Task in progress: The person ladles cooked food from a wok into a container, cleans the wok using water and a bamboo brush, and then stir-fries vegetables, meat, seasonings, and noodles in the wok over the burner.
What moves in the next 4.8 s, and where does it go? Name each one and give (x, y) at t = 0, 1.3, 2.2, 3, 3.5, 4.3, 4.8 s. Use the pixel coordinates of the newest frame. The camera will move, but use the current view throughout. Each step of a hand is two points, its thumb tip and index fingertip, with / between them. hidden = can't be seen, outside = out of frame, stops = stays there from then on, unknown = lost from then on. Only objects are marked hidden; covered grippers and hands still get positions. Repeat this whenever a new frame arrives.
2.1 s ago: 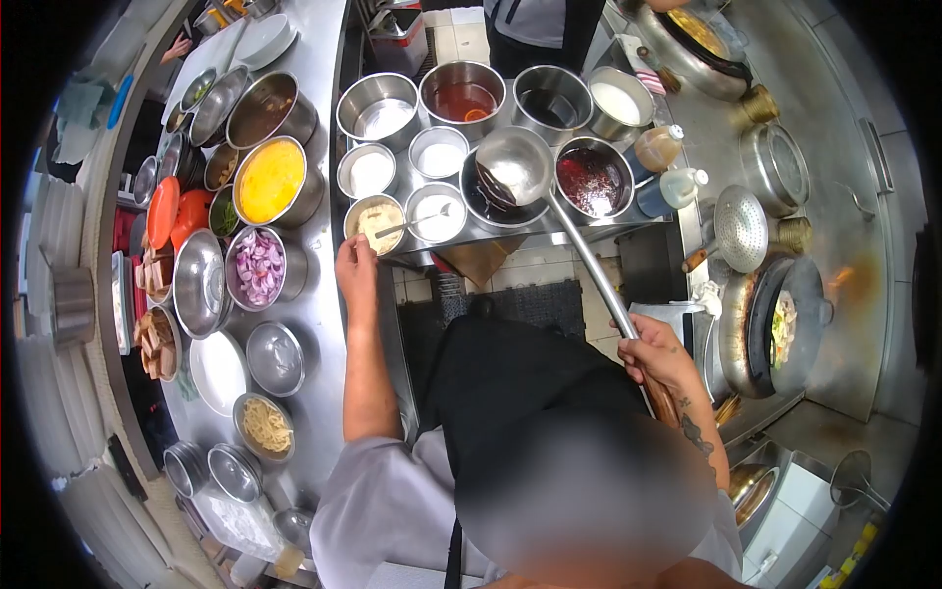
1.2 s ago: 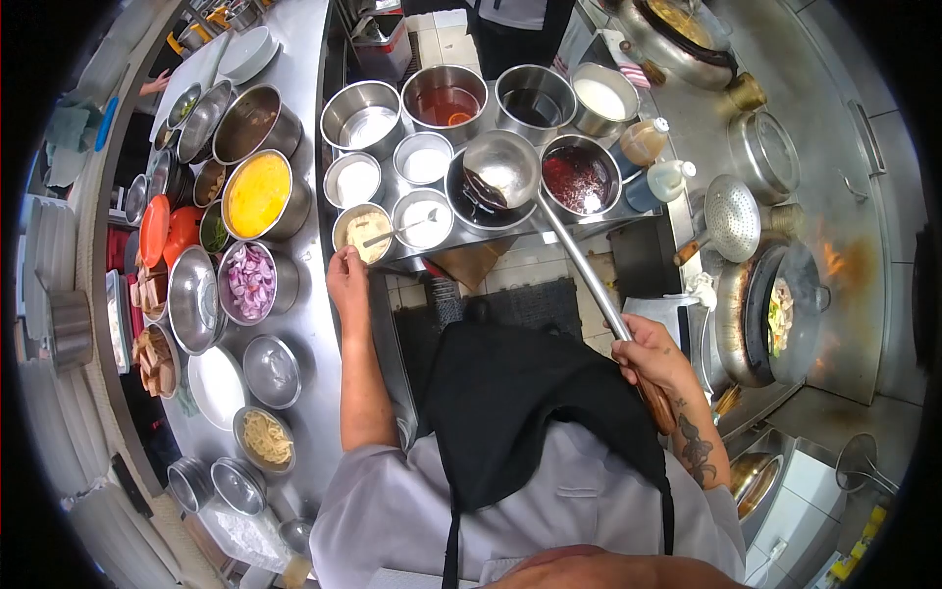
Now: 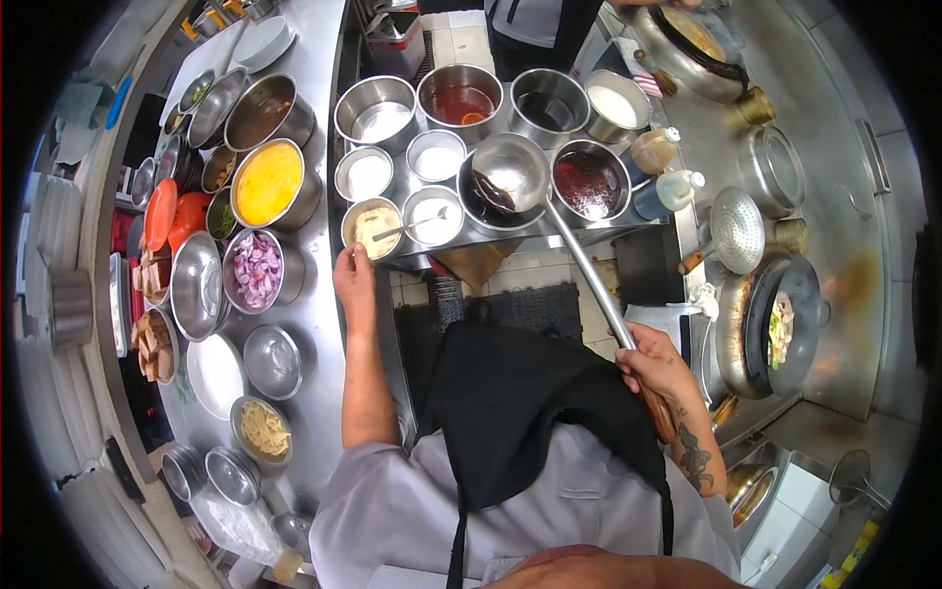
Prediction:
long steel ladle with wooden handle: (574, 247) (571, 248) (573, 247) (573, 248) (594, 256) (812, 401) (782, 379)
left hand: (360, 247)/(367, 247) (355, 247)/(361, 248) (354, 244)/(361, 244) (354, 244)/(360, 243) (369, 238)/(374, 236) (662, 271)/(657, 268) (748, 331)/(748, 325)
right hand: (618, 356)/(608, 336) (617, 360)/(607, 341) (617, 360)/(608, 340) (616, 360)/(606, 339) (642, 365)/(625, 346) (783, 434)/(784, 424) (764, 400)/(760, 401)

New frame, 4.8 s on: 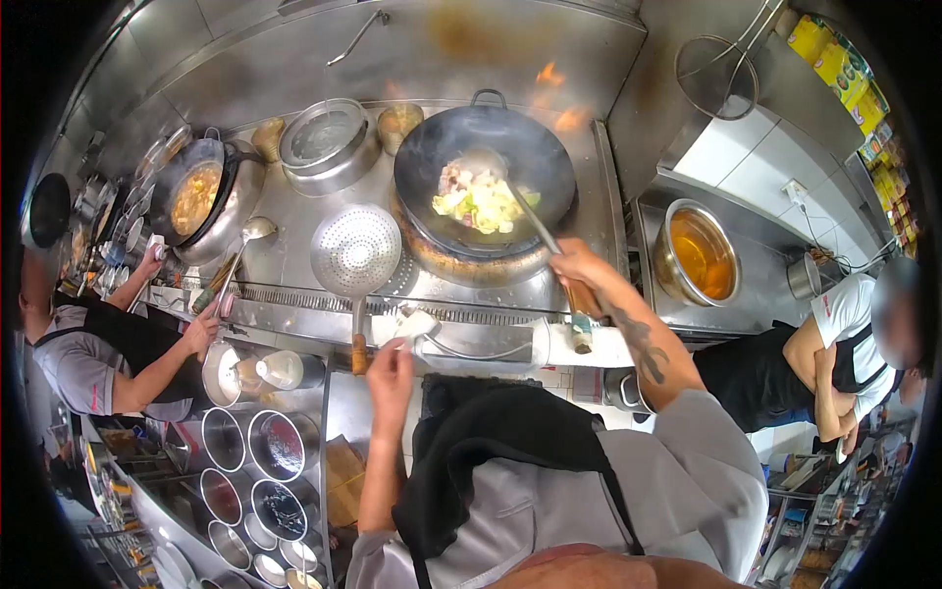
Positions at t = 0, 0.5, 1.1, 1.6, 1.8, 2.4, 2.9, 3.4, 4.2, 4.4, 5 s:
long steel ladle with wooden handle: (533, 219) (535, 232) (546, 211) (525, 225) (537, 215) (582, 211) (356, 283) (234, 436) (224, 450) (224, 446) (231, 438)
left hand: (407, 351)/(405, 342) (497, 256)/(490, 250) (506, 249)/(496, 254) (505, 249)/(495, 254) (506, 250)/(497, 255) (506, 250)/(498, 254) (402, 380)/(395, 369) (310, 495)/(301, 487) (274, 502)/(267, 495) (275, 500)/(267, 494) (300, 462)/(283, 450)
right hand: (552, 256)/(553, 260) (561, 274)/(558, 275) (552, 251)/(556, 249) (545, 251)/(538, 254) (549, 251)/(545, 248) (599, 255)/(602, 233) (448, 328)/(424, 320) (276, 440)/(268, 433) (258, 455)/(255, 452) (261, 455)/(256, 450) (264, 443)/(260, 442)

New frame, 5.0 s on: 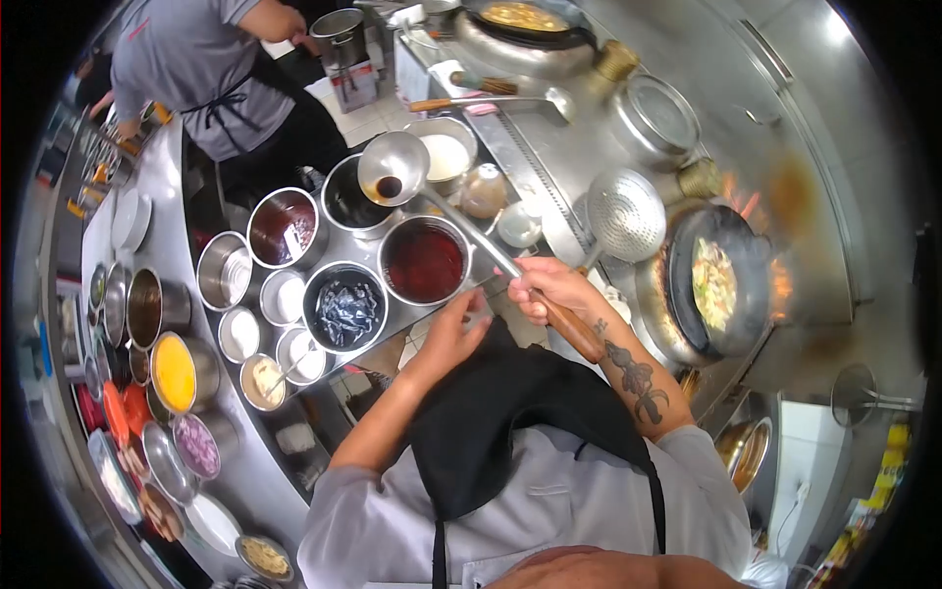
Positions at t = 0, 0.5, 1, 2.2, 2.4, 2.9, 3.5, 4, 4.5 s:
long steel ladle with wooden handle: (471, 233) (706, 252) (760, 332) (753, 350) (751, 350) (744, 340) (749, 337) (751, 357) (751, 364)
squeeze bottle with pale top: (518, 225) (522, 223) (545, 209) (736, 256) (728, 241) (541, 208) (519, 229) stops
squeeze bottle with brown top: (481, 191) (481, 191) (481, 191) (481, 191) (481, 191) (481, 191) (482, 188) (483, 178) (693, 136)
left hand: (488, 320)/(478, 291) (548, 249)/(507, 213) (574, 234)/(550, 199) (726, 261)/(745, 243) (724, 273)/(730, 237) (567, 232)/(543, 201) (503, 203)/(466, 179) (503, 186)/(466, 168) (680, 165)/(687, 114)
right hand: (517, 283)/(502, 274) (716, 336)/(702, 312) (738, 369)/(745, 358) (729, 392)/(734, 378) (729, 391)/(739, 376) (725, 383)/(728, 373) (726, 384)/(729, 374) (730, 399)/(733, 390) (729, 398)/(730, 387)

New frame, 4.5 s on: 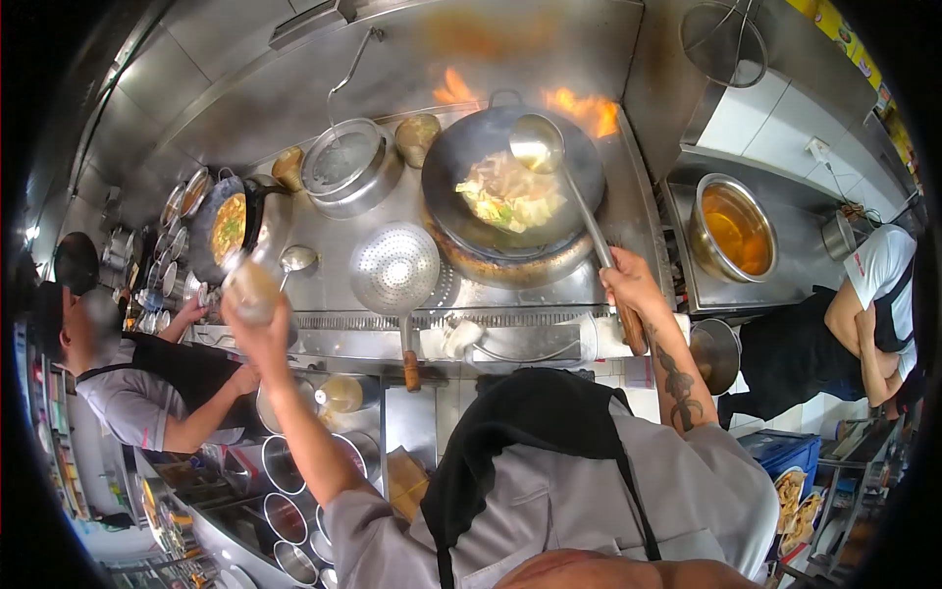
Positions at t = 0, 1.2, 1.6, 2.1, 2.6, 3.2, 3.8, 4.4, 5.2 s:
long steel ladle with wooden handle: (584, 218) (570, 205) (552, 197) (553, 221) (544, 233) (569, 204) (549, 194) (569, 201) (599, 212)
squeeze bottle with brown top: (250, 289) (459, 186) (357, 248) (270, 386) (296, 392) (307, 404) stops
small steel noodle bowl: outside outside outside outside outside outside outside outside (351, 380)
pale yellow noodles: outside outside outside outside outside outside outside outside (348, 374)
left hand: (280, 299)/(233, 289) (457, 211)/(437, 178) (379, 244)/(336, 233) (275, 376)/(245, 379) (310, 388)/(282, 387) (326, 415)/(296, 422) outside outside (359, 418)/(366, 416)
right hand: (605, 274)/(598, 260) (598, 264)/(589, 249) (564, 238)/(568, 233) (581, 269)/(579, 256) (579, 282)/(579, 269) (593, 248)/(596, 247) (586, 226)/(584, 211) (550, 237)/(548, 221) (620, 255)/(619, 256)

